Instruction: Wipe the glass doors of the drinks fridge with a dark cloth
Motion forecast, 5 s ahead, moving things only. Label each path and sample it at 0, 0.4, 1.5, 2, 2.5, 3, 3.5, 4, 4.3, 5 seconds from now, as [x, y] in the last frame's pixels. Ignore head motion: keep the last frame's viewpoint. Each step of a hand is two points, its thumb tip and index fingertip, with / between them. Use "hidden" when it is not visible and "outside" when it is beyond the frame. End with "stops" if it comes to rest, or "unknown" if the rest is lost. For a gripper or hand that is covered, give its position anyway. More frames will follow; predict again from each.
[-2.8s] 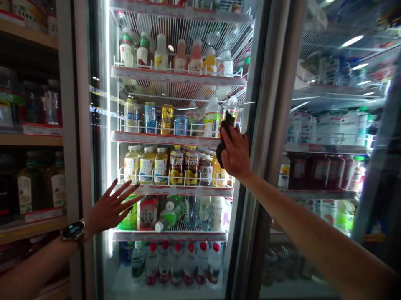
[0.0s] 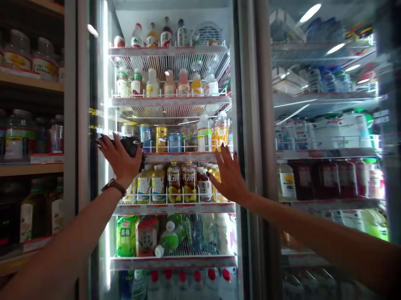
dark cloth: [130, 148] [178, 219] [189, 183] [216, 213] [197, 165] [220, 251] [180, 153] [200, 267] [173, 168] [180, 257]
left hand: [143, 150]/[118, 134] [165, 232]/[183, 224] [184, 201]/[201, 190] [214, 242]/[226, 218] [197, 187]/[208, 164] [209, 274]/[225, 255] [182, 177]/[192, 157] [185, 286]/[201, 278] [171, 191]/[182, 176] [162, 268]/[181, 268]
right hand: [207, 174]/[211, 152] [216, 175]/[224, 155] [232, 184]/[241, 166] [234, 184]/[240, 168] [234, 185]/[237, 166] [234, 186]/[235, 169] [234, 186]/[231, 168] [233, 187]/[228, 168] stops

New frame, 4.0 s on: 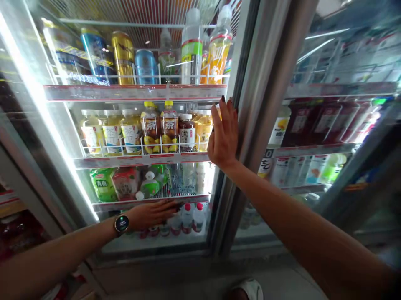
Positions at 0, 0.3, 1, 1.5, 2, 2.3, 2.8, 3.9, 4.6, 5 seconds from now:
dark cloth: [174, 206] [133, 107] [155, 201] [109, 135] [101, 152] [63, 113] [97, 183] [67, 124] [119, 179] [135, 115]
left hand: [160, 220]/[175, 214] [137, 140]/[147, 119] [137, 211]/[155, 209] [124, 153]/[117, 125] [109, 173]/[113, 155] [82, 127]/[67, 98] [106, 193]/[106, 179] [82, 142]/[71, 115] [117, 193]/[128, 179] [147, 140]/[149, 111]
right hand: [215, 130]/[212, 104] [216, 131]/[213, 104] [214, 131]/[211, 106] [213, 133]/[211, 108] [211, 134]/[210, 108] [211, 134]/[209, 109] [210, 137]/[210, 110] [210, 135]/[210, 108] [210, 134]/[209, 108] [212, 132]/[213, 106]

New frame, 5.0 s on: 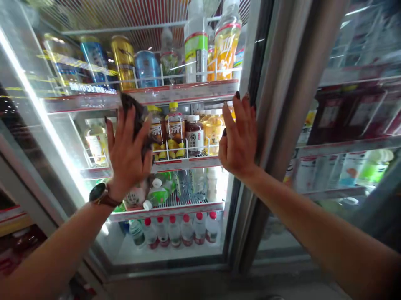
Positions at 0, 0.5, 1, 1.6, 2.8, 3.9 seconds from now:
dark cloth: [136, 121] [174, 202] [213, 186] [205, 85] [140, 134] outside
left hand: [151, 148]/[152, 116] [158, 213]/[177, 212] [200, 203]/[216, 185] [210, 127]/[224, 77] [151, 162]/[129, 116] [102, 137]/[97, 110]
right hand: [225, 134]/[226, 103] [225, 133]/[230, 99] [237, 138]/[265, 90] [247, 142]/[275, 88] [149, 126]/[141, 91] [122, 16]/outside

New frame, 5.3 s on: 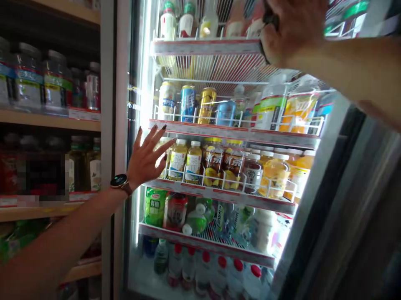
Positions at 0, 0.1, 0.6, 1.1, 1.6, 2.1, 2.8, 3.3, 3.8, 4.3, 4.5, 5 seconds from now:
dark cloth: [269, 23] [254, 1] [164, 106] [261, 88] [243, 123] [231, 197] [249, 161] [206, 188] [198, 178] [208, 141] [189, 144] [152, 222]
left hand: [163, 156]/[173, 139] [160, 154]/[165, 133] [156, 151]/[156, 131] [182, 177]/[192, 159] [177, 188]/[185, 172] [175, 188]/[185, 173] [175, 188]/[187, 174] [177, 189]/[182, 172] [175, 189]/[186, 173] [161, 185]/[171, 169] [154, 188]/[160, 170] [145, 217]/[153, 196]
right hand: [259, 24]/[255, 3] [237, 23]/outside [188, 130]/[168, 113] [256, 121]/[256, 88] [268, 153]/[246, 137] [246, 228]/[229, 210] [247, 190]/[242, 164] [231, 215]/[213, 199] [203, 213]/[194, 191] [214, 178]/[201, 154] [191, 177]/[182, 152] [169, 236]/[150, 224]

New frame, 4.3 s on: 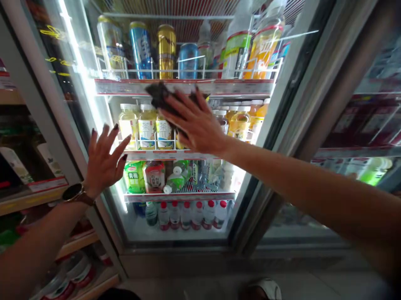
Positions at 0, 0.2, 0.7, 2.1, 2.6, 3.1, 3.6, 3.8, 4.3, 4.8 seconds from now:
dark cloth: [163, 99] [144, 106] [129, 192] [228, 221] [235, 191] [257, 156] [198, 195] [214, 149] [174, 148] outside
left hand: [127, 157]/[131, 139] [120, 161]/[118, 141] [118, 189]/[120, 168] [161, 196]/[169, 188] [162, 196]/[170, 188] [163, 195]/[170, 187] [163, 195]/[171, 187] [164, 199]/[171, 187] [157, 159]/[164, 141] [130, 136]/[126, 107]
right hand: [177, 140]/[157, 116] [155, 143]/[138, 117] [148, 199]/[127, 194] [220, 231]/[223, 218] [221, 205]/[227, 190] [242, 172]/[255, 154] [198, 205]/[184, 197] [217, 165]/[203, 153] [186, 166]/[171, 154] [183, 19]/outside

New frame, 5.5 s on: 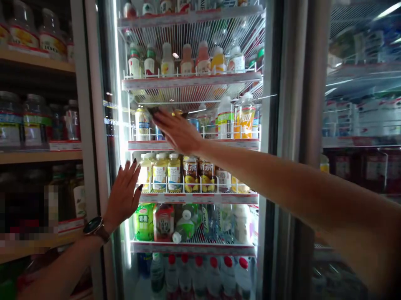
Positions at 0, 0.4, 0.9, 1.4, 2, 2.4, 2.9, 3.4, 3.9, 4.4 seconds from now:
dark cloth: [158, 114] [135, 179] [188, 150] [205, 147] [184, 185] [229, 129] [207, 109] [223, 223] [228, 143] [151, 135]
left hand: [141, 187]/[141, 168] [158, 200]/[148, 177] [203, 176]/[190, 151] [200, 159]/[204, 131] [174, 189]/[188, 169] [235, 150]/[237, 121] [199, 144]/[214, 123] [202, 228]/[223, 227] [218, 159]/[230, 134] [149, 151]/[155, 131]
right hand: [165, 140]/[150, 125] [143, 196]/[127, 182] [189, 172]/[189, 147] [216, 166]/[216, 142] [235, 190]/[245, 165] [240, 188]/[254, 165] [254, 158]/[278, 134] [257, 150]/[280, 127] [256, 152]/[274, 130] [255, 153]/[270, 131]

